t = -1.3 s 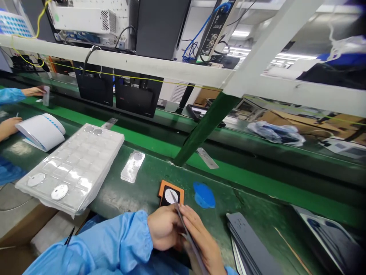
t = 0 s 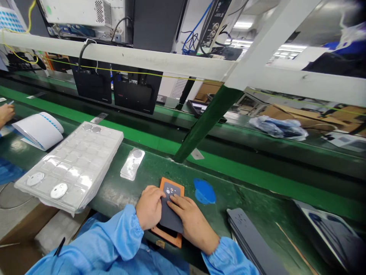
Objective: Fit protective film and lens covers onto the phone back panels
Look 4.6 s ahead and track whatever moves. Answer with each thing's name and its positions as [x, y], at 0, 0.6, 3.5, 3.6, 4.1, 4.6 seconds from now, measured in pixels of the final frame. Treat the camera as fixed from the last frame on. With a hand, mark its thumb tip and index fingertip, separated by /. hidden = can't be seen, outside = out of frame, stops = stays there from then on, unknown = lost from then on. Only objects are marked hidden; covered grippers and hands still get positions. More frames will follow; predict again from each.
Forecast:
grey and white phone back panel: [172, 208] [171, 217] [134, 163] stops
round white lens cover: [96, 129] [96, 129] [110, 129] [125, 153] [170, 191] [170, 192]
left hand: [159, 201]/[168, 198] [167, 215]/[170, 213] [109, 128]/[108, 128] [122, 147]/[121, 146] [151, 202]/[153, 197] [157, 201]/[162, 197]
right hand: [179, 214]/[166, 202] [157, 170]/[156, 165] unknown

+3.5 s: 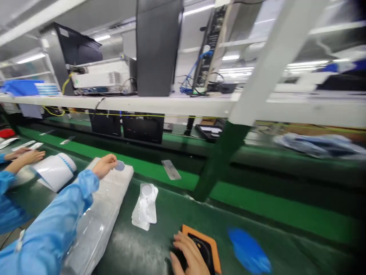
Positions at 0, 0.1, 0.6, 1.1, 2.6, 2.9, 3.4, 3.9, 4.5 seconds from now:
round white lens cover: [119, 166] [134, 194] [193, 251] [194, 252] [195, 259] stops
left hand: [117, 165]/[117, 165] [130, 189]/[129, 187] [170, 269]/[172, 262] [179, 268]/[184, 263] outside outside outside outside outside

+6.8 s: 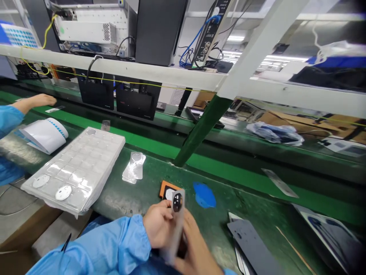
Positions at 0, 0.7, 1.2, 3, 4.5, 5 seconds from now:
grey and white phone back panel: [176, 227] [174, 209] [172, 209] [151, 187] [127, 165] [127, 165]
round white lens cover: [91, 131] [91, 131] [91, 131] [91, 131] [113, 161] [172, 193]
left hand: [173, 218]/[175, 206] [153, 204]/[159, 197] [154, 202]/[161, 197] [149, 183]/[150, 179] [110, 154]/[110, 153] [154, 213]/[159, 209]
right hand: [175, 238]/[180, 207] [180, 213]/[170, 200] [179, 214]/[169, 203] unknown

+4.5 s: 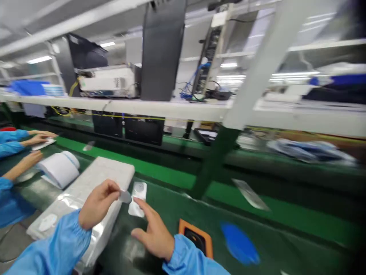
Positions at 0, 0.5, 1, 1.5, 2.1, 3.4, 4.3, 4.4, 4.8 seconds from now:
round white lens cover: [125, 196] [196, 240] [195, 243] [195, 242] [195, 244] stops
left hand: [122, 189]/[122, 187] [176, 270]/[182, 264] [176, 268]/[181, 264] [177, 263]/[182, 258] [192, 254]/[200, 253] outside/[188, 258] outside/[191, 265] outside/[190, 268] outside/[193, 267]
right hand: [137, 225]/[139, 200] [200, 250]/[194, 242] [197, 260]/[192, 251] [197, 259]/[190, 248] outside [196, 272]/[189, 268] outside outside outside

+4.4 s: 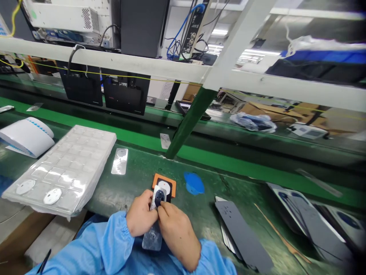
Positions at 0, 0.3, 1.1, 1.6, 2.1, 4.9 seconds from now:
grey and white phone back panel: [154, 220] [157, 223] [169, 219] [169, 199] [165, 199] [120, 161]
left hand: [156, 211]/[159, 202] [158, 213]/[161, 201] [169, 211]/[173, 199] [148, 199]/[153, 191] [149, 198]/[153, 192] [33, 189]/[25, 182]
right hand: [163, 213]/[159, 212] [166, 206]/[163, 210] [168, 232]/[170, 203] [176, 200]/[166, 189] [172, 203]/[163, 192] unknown

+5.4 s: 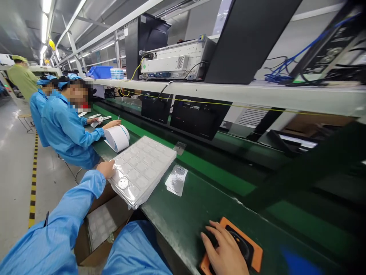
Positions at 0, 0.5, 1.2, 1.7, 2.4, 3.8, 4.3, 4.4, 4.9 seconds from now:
grey and white phone back panel: outside outside outside outside outside outside outside outside [230, 263]
round white lens cover: [113, 167] [224, 254] [242, 246] [232, 241] [231, 237] [247, 246] [249, 245] stops
left hand: [114, 169]/[113, 164] [215, 244]/[200, 233] [201, 244]/[207, 242] [204, 247]/[206, 243] [173, 214]/[175, 215] [234, 249]/[245, 249] [236, 250]/[240, 250] [244, 257]/[245, 252] [227, 257]/[229, 242]
right hand: [203, 233]/[205, 228] [210, 253]/[214, 233] [261, 259]/[240, 230] [240, 255]/[233, 242] [236, 250]/[232, 240] outside outside outside [236, 261]/[233, 251]

